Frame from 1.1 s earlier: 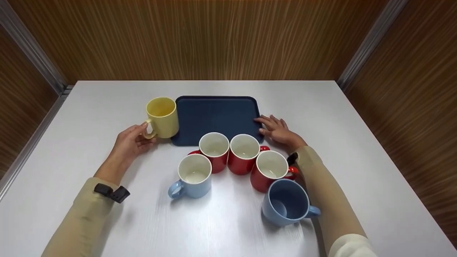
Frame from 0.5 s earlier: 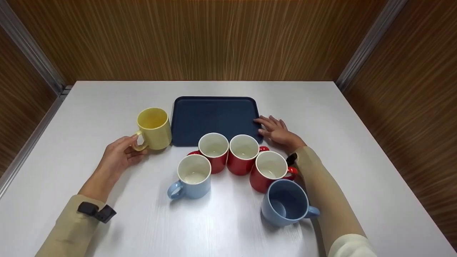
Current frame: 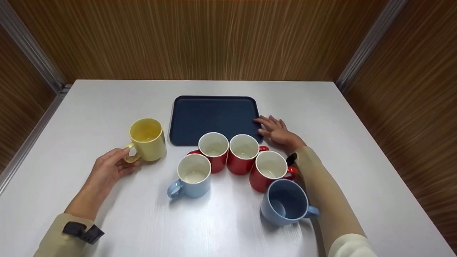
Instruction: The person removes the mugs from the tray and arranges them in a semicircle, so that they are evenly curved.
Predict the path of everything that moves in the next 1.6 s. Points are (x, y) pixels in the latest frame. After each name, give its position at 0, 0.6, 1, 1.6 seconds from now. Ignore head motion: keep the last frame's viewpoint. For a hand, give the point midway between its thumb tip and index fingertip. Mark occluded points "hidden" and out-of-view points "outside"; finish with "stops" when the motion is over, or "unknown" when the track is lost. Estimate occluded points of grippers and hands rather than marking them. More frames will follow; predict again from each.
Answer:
yellow mug: (148, 139) (143, 151) (141, 161) (138, 176)
left hand: (133, 152) (128, 166) (125, 177) (122, 195)

